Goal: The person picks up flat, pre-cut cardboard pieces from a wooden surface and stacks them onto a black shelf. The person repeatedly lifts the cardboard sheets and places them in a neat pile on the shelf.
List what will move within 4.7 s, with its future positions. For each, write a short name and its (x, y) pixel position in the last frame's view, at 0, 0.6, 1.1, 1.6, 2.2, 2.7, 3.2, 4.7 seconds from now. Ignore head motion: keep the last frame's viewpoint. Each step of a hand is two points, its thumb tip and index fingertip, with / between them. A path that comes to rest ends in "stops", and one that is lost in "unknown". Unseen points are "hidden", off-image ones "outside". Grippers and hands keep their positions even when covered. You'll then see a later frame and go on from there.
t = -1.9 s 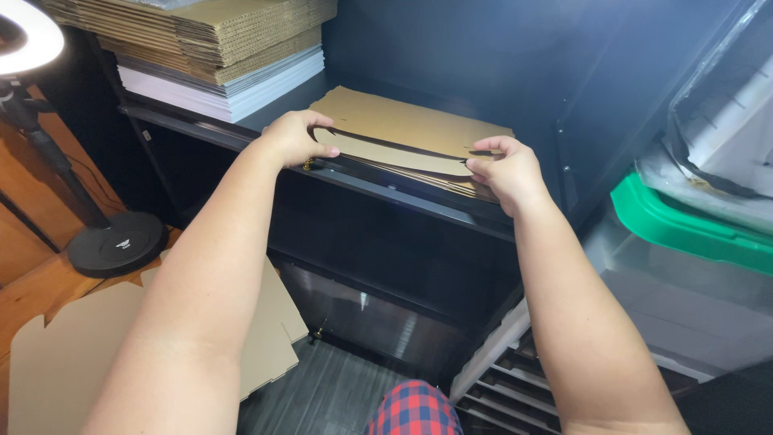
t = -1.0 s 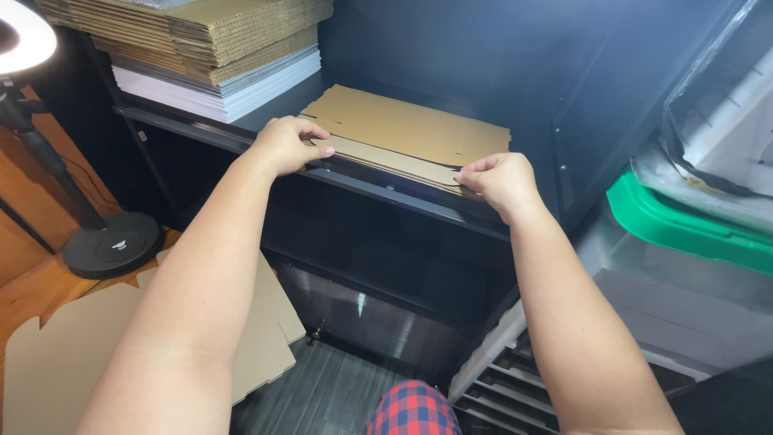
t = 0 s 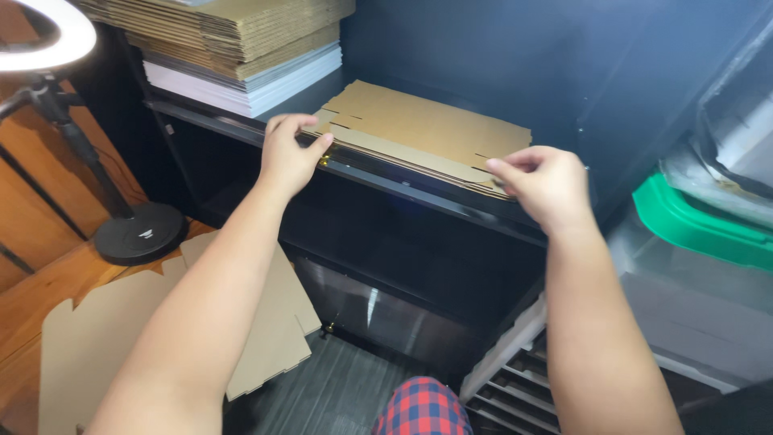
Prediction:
flat die-cut brown cardboard sheet: (133, 317) (133, 317) (133, 317) (106, 347) (103, 344) (107, 344) (133, 329) (125, 315)
left hand: (330, 141)/(314, 126) (173, 354)/(156, 344) (164, 383)/(154, 367) (159, 377)/(149, 369) (158, 377)/(147, 369) (160, 378)/(150, 371) (144, 367)/(128, 362) (180, 337)/(174, 324)
right hand: (492, 167)/(506, 165) (367, 265)/(367, 260) (317, 323)/(324, 308) (315, 321)/(319, 311) (312, 315)/(316, 302) (289, 309)/(298, 298) (288, 291)/(298, 286) (224, 360)/(218, 340)

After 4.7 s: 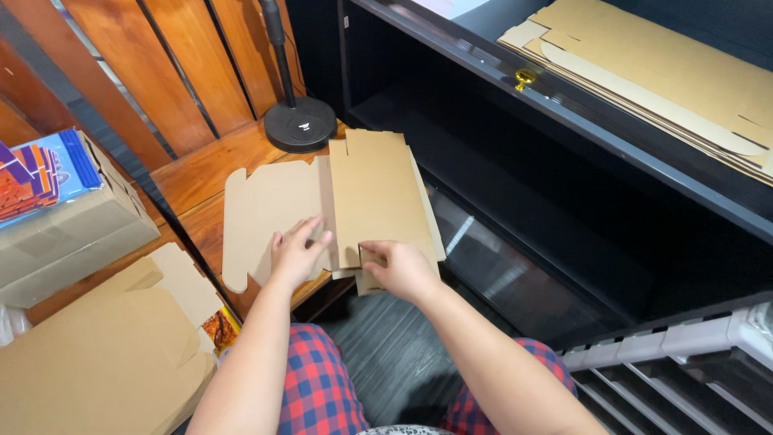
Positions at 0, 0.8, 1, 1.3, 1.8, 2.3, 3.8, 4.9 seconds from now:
flat die-cut brown cardboard sheet: (372, 203) (375, 212) (368, 209) (388, 193) (390, 207) (388, 208) (388, 115) (687, 38)
left hand: (331, 230)/(323, 217) (336, 252)/(333, 232) (312, 223)/(306, 213) (282, 218)/(308, 218) (329, 232)/(317, 236) (322, 231)/(315, 230) (263, 190)/(248, 204) (552, 1)/outside
right hand: (368, 263)/(363, 243) (413, 220)/(421, 219) (413, 220)/(417, 214) (388, 227)/(390, 222) (367, 242)/(371, 239) (391, 243)/(393, 244) (530, 171)/(535, 154) outside

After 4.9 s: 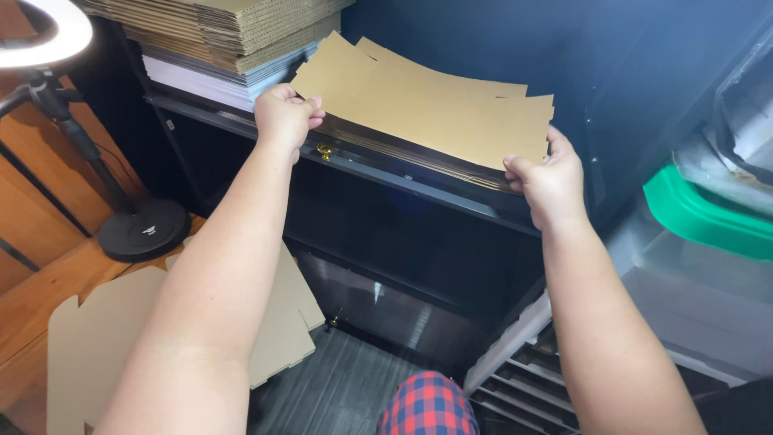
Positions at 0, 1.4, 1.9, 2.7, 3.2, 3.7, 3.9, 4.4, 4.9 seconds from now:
flat die-cut brown cardboard sheet: (420, 109) (421, 125) (423, 131) stops
flat die-cut brown cardboard sheet: (127, 317) (127, 317) (127, 317) (127, 317) (127, 317) (127, 317) (104, 339) stops
left hand: (317, 97)/(308, 92) (320, 122)/(294, 112) (275, 160)/(249, 150) (172, 385)/(152, 373) (169, 395)/(154, 371) (162, 396)/(149, 371) stops
right hand: (505, 155)/(536, 128) (496, 172)/(515, 154) (537, 169)/(551, 160) unknown

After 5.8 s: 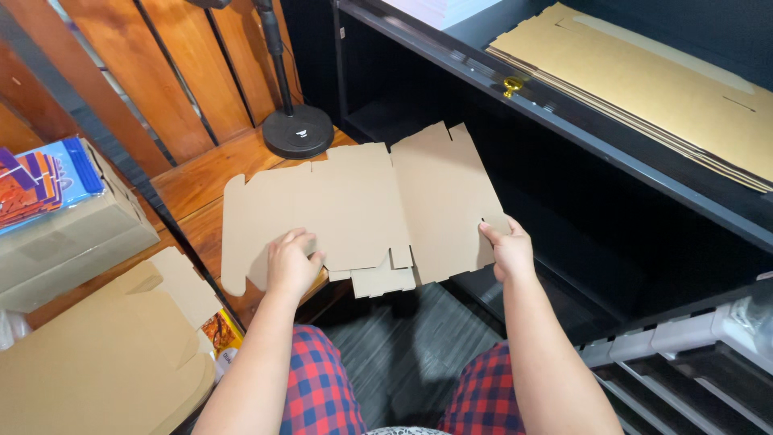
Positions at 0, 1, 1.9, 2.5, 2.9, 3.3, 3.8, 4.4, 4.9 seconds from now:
flat die-cut brown cardboard sheet: (393, 211) (368, 192) (366, 217) (369, 219) (365, 243) (340, 218) (344, 225) (330, 204) (567, 61)
left hand: (320, 253)/(313, 236) (320, 253)/(313, 233) (319, 255)/(312, 234) (292, 205)/(292, 208) (308, 222)/(293, 216) (288, 220)/(267, 221) (292, 243)/(258, 237) (255, 245)/(230, 229) (414, 158)/(381, 102)
right hand: (477, 222)/(492, 210) (364, 245)/(364, 227) (408, 244)/(412, 235) (434, 248)/(431, 229) (438, 248)/(430, 230) (421, 237)/(416, 238) (405, 256)/(417, 247) (414, 232)/(411, 222) (670, 149)/(689, 118)

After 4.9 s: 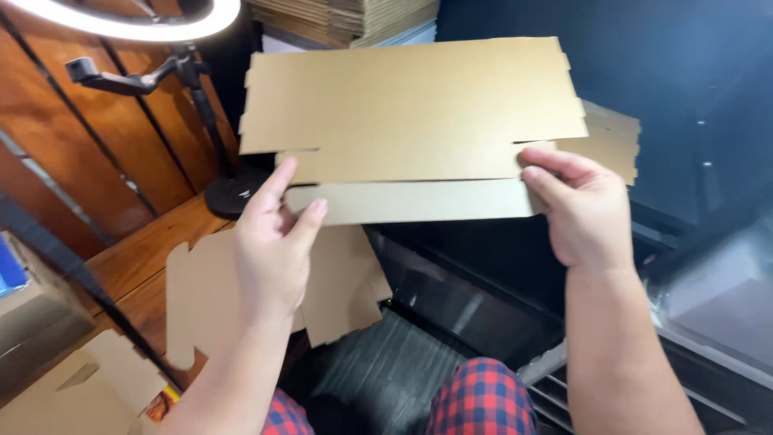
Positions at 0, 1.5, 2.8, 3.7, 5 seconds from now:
flat die-cut brown cardboard sheet: (408, 123) (521, 112) (518, 111) (524, 119) (524, 119)
flat die-cut brown cardboard sheet: (316, 275) (316, 275) (316, 275) (316, 275) (250, 277)
left hand: (322, 208)/(286, 165) (433, 101)/(438, 86) (434, 112)/(436, 106) (249, 282)/(240, 272) (240, 319)/(234, 309)
right hand: (524, 173)/(531, 148) (587, 143)/(591, 131) (586, 154)/(586, 148) (494, 200)/(495, 190) (378, 279)/(385, 270)

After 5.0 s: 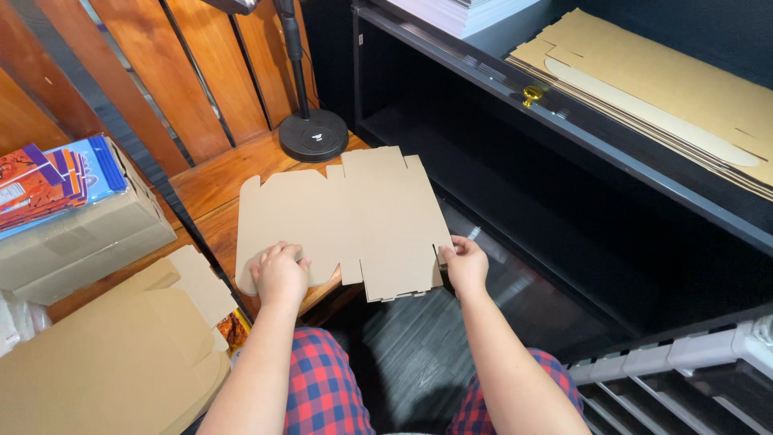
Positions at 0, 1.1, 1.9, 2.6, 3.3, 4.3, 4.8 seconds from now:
flat die-cut brown cardboard sheet: (344, 226) (368, 223) (403, 225) (361, 224) (364, 231) (394, 215) (389, 223)
left hand: (305, 261)/(301, 249) (308, 259)/(294, 246) (314, 260)/(302, 243) (314, 259)/(304, 243) (322, 262)/(308, 244) (316, 237)/(324, 244) (339, 262)/(325, 252)
right hand: (443, 248)/(451, 240) (450, 234)/(453, 229) (499, 226)/(496, 221) (392, 247)/(398, 235) (398, 251)/(402, 246) (387, 248)/(401, 239) (393, 246)/(405, 245)

